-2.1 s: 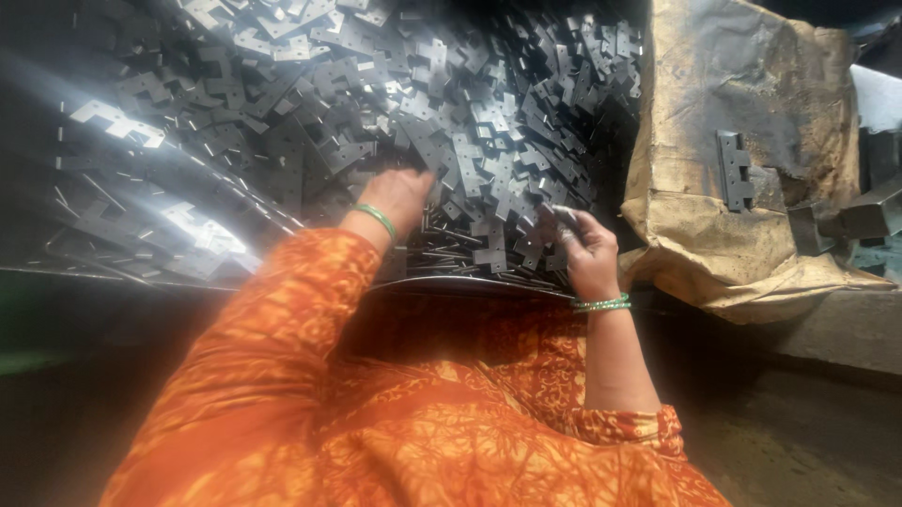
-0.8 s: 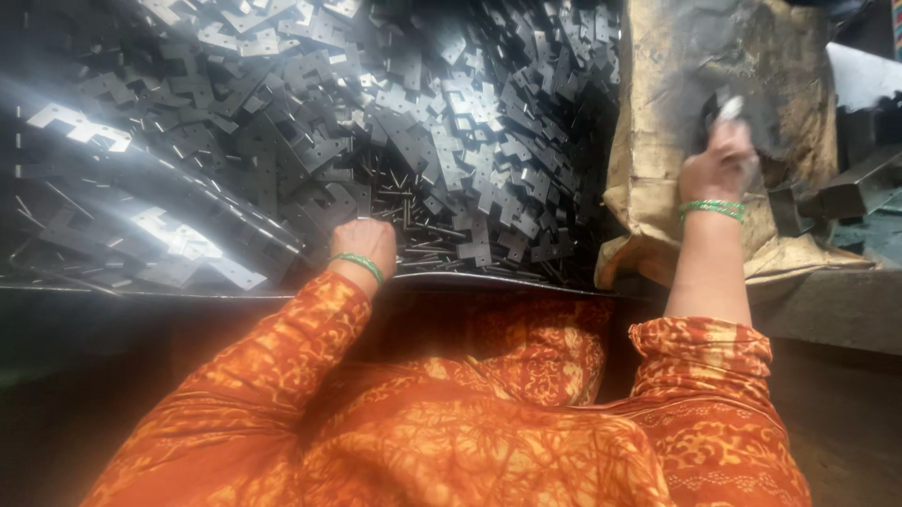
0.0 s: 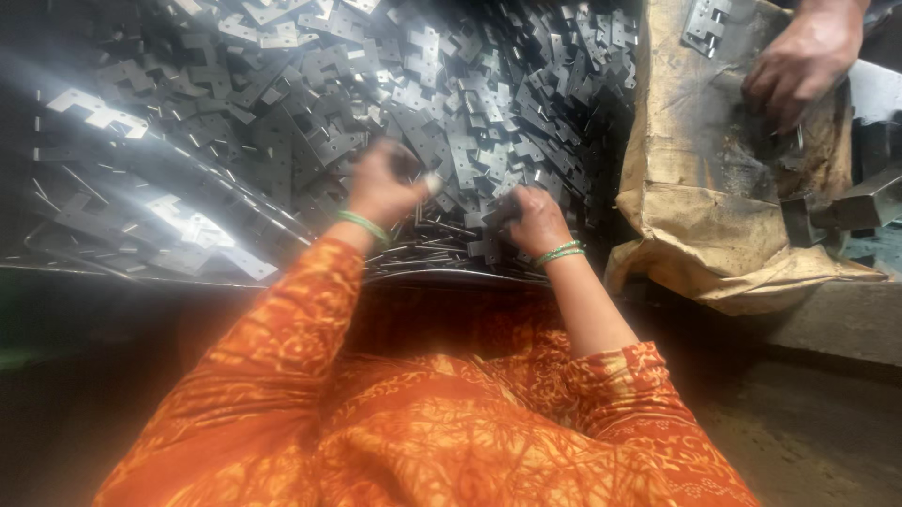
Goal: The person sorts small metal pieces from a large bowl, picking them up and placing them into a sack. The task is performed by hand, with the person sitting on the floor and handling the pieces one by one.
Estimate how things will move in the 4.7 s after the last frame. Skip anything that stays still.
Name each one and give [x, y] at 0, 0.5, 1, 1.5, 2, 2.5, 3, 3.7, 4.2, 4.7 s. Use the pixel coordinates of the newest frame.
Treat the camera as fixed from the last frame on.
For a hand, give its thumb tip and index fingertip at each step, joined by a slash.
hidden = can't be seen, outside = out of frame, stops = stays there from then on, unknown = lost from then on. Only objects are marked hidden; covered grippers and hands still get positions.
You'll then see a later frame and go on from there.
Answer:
notched metal hinge leaf: [502, 214] [556, 201] [453, 202] [454, 218] [444, 215] [737, 126] [739, 147] hidden hidden hidden
notched metal hinge leaf: [406, 169] [385, 202] [412, 208] [445, 211] [437, 212] [716, 125] [726, 144] hidden hidden hidden
notched metal hinge leaf: hidden hidden hidden hidden hidden hidden [485, 237] [478, 239] [481, 227] [490, 205]
notched metal hinge leaf: hidden hidden hidden hidden hidden hidden [375, 193] [319, 161] [336, 213] [362, 217]
left hand: [433, 179]/[422, 169] [389, 201]/[392, 196] [378, 186]/[427, 179] [421, 162]/[467, 177] [424, 193]/[441, 176] [361, 207]/[374, 196] [376, 193]/[385, 174] [296, 88]/[312, 84] [388, 205]/[390, 200] [366, 175]/[369, 158]
right hand: [509, 223]/[507, 207] [556, 203]/[558, 185] [477, 224]/[462, 197] [479, 242]/[463, 217] [466, 227]/[455, 195] [715, 161]/[738, 151] [499, 179]/[512, 147] [491, 265]/[481, 233] [498, 249]/[491, 230] [507, 215]/[503, 184]

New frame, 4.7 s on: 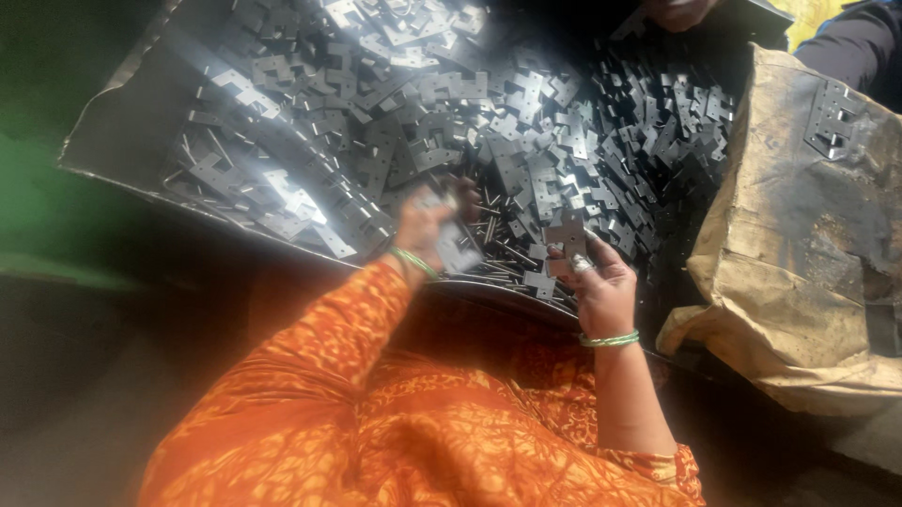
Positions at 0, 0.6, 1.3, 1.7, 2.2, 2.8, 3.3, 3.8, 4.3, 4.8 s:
notched metal hinge leaf: [565, 246] [612, 266] [840, 244] [840, 244] [840, 244] hidden hidden hidden hidden hidden
notched metal hinge leaf: [448, 232] [605, 265] [824, 240] [824, 240] [824, 240] hidden hidden hidden hidden hidden
notched metal hinge leaf: hidden hidden hidden [572, 213] [599, 239] [605, 246] [522, 247] [797, 211] [848, 245] [848, 245]
notched metal hinge leaf: hidden hidden [418, 183] [486, 230] [466, 207] [437, 191] [487, 250] [778, 210] [832, 241] [832, 241]
notched metal hinge leaf: hidden hidden hidden hidden hidden hidden hidden hidden [432, 217] [482, 188]
left hand: [454, 196]/[460, 181] [449, 256]/[421, 240] [419, 175]/[421, 172] [472, 230]/[475, 229] [449, 214]/[457, 203] [422, 191]/[438, 175] [474, 221]/[497, 214] [384, 244]/[386, 216] [438, 231]/[431, 213] [479, 195]/[488, 184]
right hand: [578, 259]/[580, 229] [628, 256]/[619, 227] [535, 220]/[548, 187] [571, 217]/[569, 194] [607, 233]/[603, 213] [613, 256]/[608, 236] [529, 269]/[532, 240] [785, 231]/[795, 214] [571, 206]/[584, 180] [560, 200]/[551, 180]

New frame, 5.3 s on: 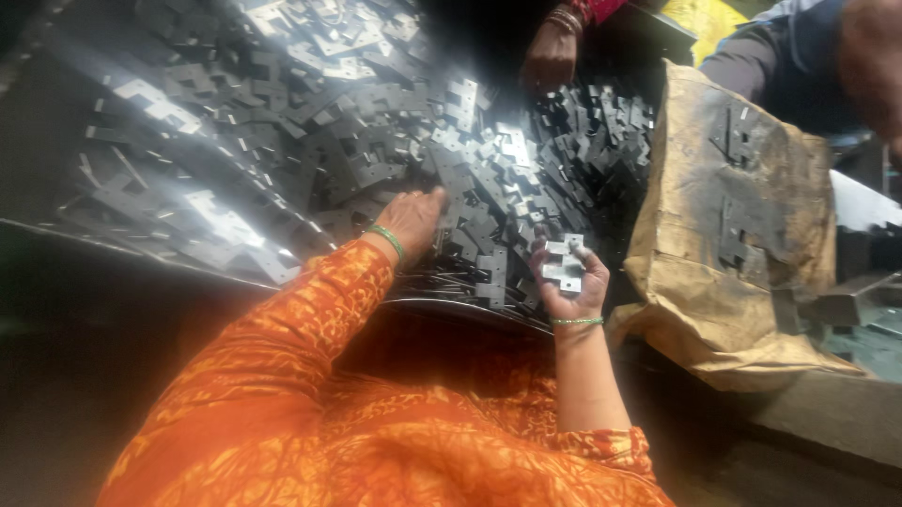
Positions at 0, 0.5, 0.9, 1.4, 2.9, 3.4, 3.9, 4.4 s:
notched metal hinge leaf: [564, 263] [552, 253] [469, 269] [824, 263] [721, 228] hidden hidden hidden
notched metal hinge leaf: [431, 197] [435, 202] [462, 266] [808, 253] [708, 225] hidden hidden hidden
notched metal hinge leaf: hidden hidden hidden hidden [530, 218] [552, 251] [458, 264] [469, 272]
notched metal hinge leaf: hidden hidden hidden hidden hidden [363, 210] [449, 259] [464, 268]
left hand: [425, 225]/[435, 211] [438, 204]/[449, 197] [464, 236]/[467, 233] [352, 259]/[337, 200] [398, 269]/[399, 266] [380, 201]/[387, 199] [442, 225]/[459, 236] [479, 263]/[497, 245]
right hand: [577, 243]/[552, 223] [546, 258]/[552, 224] [469, 282]/[462, 246] [812, 271]/[849, 252] [533, 232]/[531, 219] [568, 264]/[576, 253] [455, 303]/[450, 264] [470, 291]/[468, 250]

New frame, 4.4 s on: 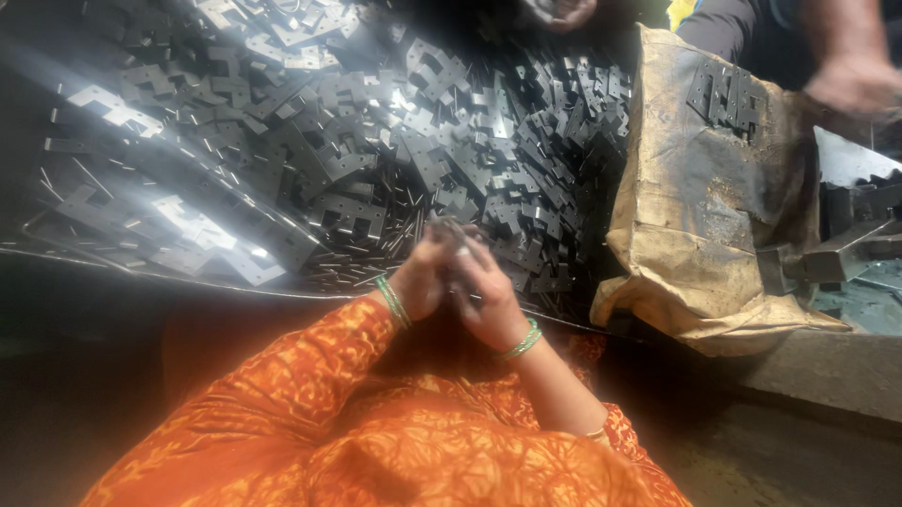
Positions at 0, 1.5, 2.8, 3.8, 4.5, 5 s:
notched metal hinge leaf: [454, 261] [726, 206] hidden hidden hidden hidden
notched metal hinge leaf: [448, 258] [714, 204] hidden hidden hidden hidden
notched metal hinge leaf: hidden [517, 244] [473, 248] [713, 195] hidden hidden
notched metal hinge leaf: hidden [356, 195] [460, 245] [702, 192] hidden hidden
notched metal hinge leaf: hidden hidden hidden [490, 227] [494, 211] [643, 187]
notched metal hinge leaf: hidden hidden hidden [370, 200] [373, 225] [630, 184]
left hand: [464, 251]/[482, 231] [346, 165]/[358, 163] [457, 277]/[432, 234] [383, 211]/[380, 198] [394, 215]/[401, 202] [320, 213]/[290, 183]
right hand: [459, 279]/[452, 238] [538, 245]/[539, 229] [482, 264]/[476, 228] [494, 242]/[500, 207] [495, 211]/[504, 166] [643, 203]/[669, 169]

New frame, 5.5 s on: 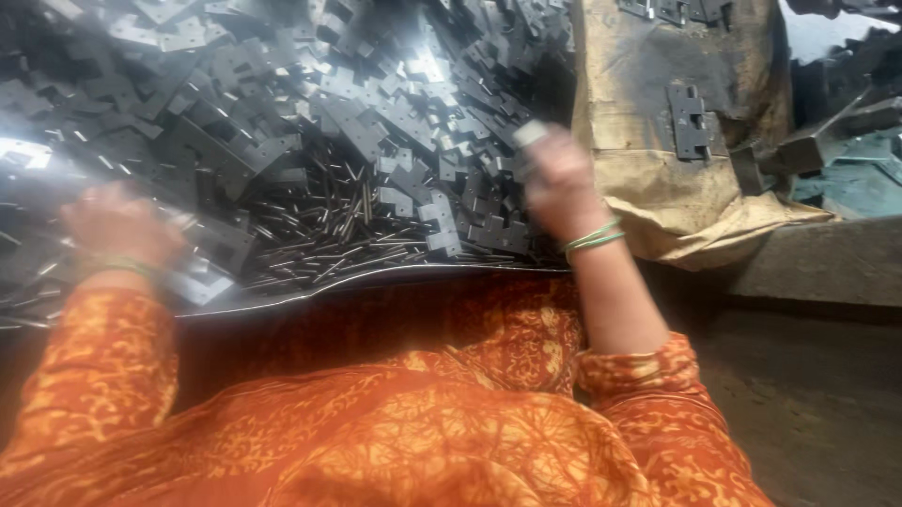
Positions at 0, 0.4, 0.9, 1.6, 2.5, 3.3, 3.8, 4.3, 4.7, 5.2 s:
notched metal hinge leaf: hidden [417, 208] [477, 208] [393, 217] [707, 125] [707, 125] [707, 125] [707, 125] hidden hidden
notched metal hinge leaf: [190, 242] [186, 194] [305, 218] [378, 216] [699, 124] [699, 124] [699, 124] [699, 124] hidden hidden
notched metal hinge leaf: hidden hidden hidden hidden hidden [501, 167] [475, 196] [411, 208] [385, 214] [651, 86]
notched metal hinge leaf: hidden hidden hidden hidden hidden [265, 239] [179, 229] [353, 238] [369, 214] [645, 86]
left hand: [181, 222]/[152, 212] [262, 184]/[245, 164] [306, 234]/[305, 221] [369, 236]/[362, 206] [168, 245]/[107, 228] [265, 265]/[249, 222] [117, 197]/[129, 175] [294, 213]/[332, 205] [332, 225]/[353, 208] [213, 259]/[159, 241]
right hand: [540, 168]/[528, 145] [423, 254]/[420, 182] [475, 202]/[471, 177] [396, 239]/[381, 194] [603, 103]/[594, 84] [491, 171]/[495, 143] [477, 206]/[472, 186] [400, 232]/[389, 192] [403, 235]/[396, 194] [649, 115]/[656, 79]

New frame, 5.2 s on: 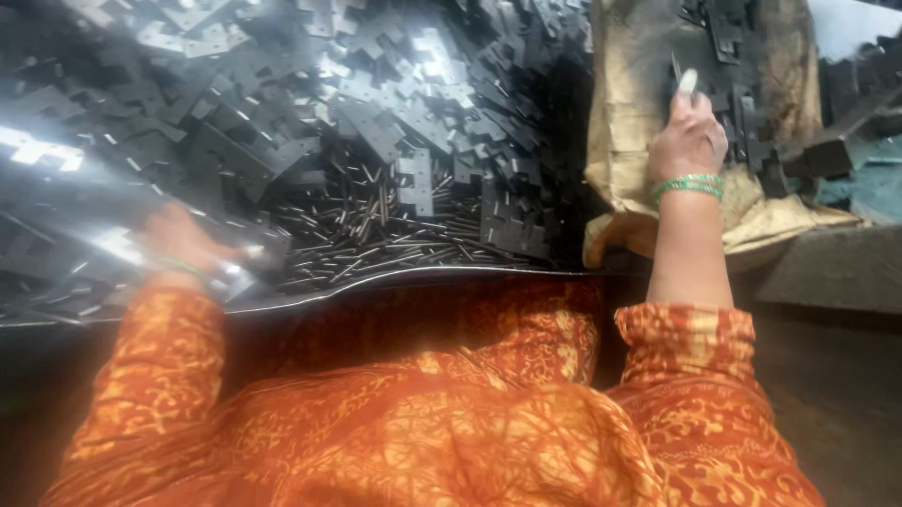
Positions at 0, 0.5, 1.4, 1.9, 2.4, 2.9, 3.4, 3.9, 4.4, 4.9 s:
notched metal hinge leaf: [682, 87] [683, 108] [683, 108] [683, 108] [683, 108] hidden hidden hidden hidden hidden
notched metal hinge leaf: [675, 87] [669, 108] [669, 108] [669, 108] [669, 108] hidden hidden hidden hidden hidden
notched metal hinge leaf: hidden [404, 187] [427, 180] [319, 262] [585, 124] [614, 119] [646, 114] [646, 114] [646, 114] hidden
notched metal hinge leaf: [233, 251] [242, 217] [239, 219] [313, 264] [570, 123] [601, 119] [635, 114] [635, 114] [635, 114] hidden
notched metal hinge leaf: hidden hidden hidden hidden hidden hidden [508, 186] [447, 230] [409, 188] [484, 206]
notched metal hinge leaf: hidden hidden hidden hidden hidden [314, 226] [271, 174] [358, 233] [342, 242] [474, 209]
left hand: [242, 255]/[193, 236] [257, 194]/[272, 173] [245, 185]/[256, 176] [336, 216]/[363, 217] [290, 259]/[288, 224] [295, 219]/[292, 205] [304, 174]/[293, 156] [346, 249]/[348, 244] [334, 215]/[351, 201] [244, 212]/[214, 204]
right hand: [679, 117]/[688, 80] [407, 208]/[424, 161] [436, 193]/[436, 164] [378, 240]/[351, 213] [576, 146]/[587, 108] [621, 101]/[621, 90] [517, 182]/[512, 165] [478, 223]/[465, 203] [418, 216]/[411, 161] [485, 207]/[471, 174]

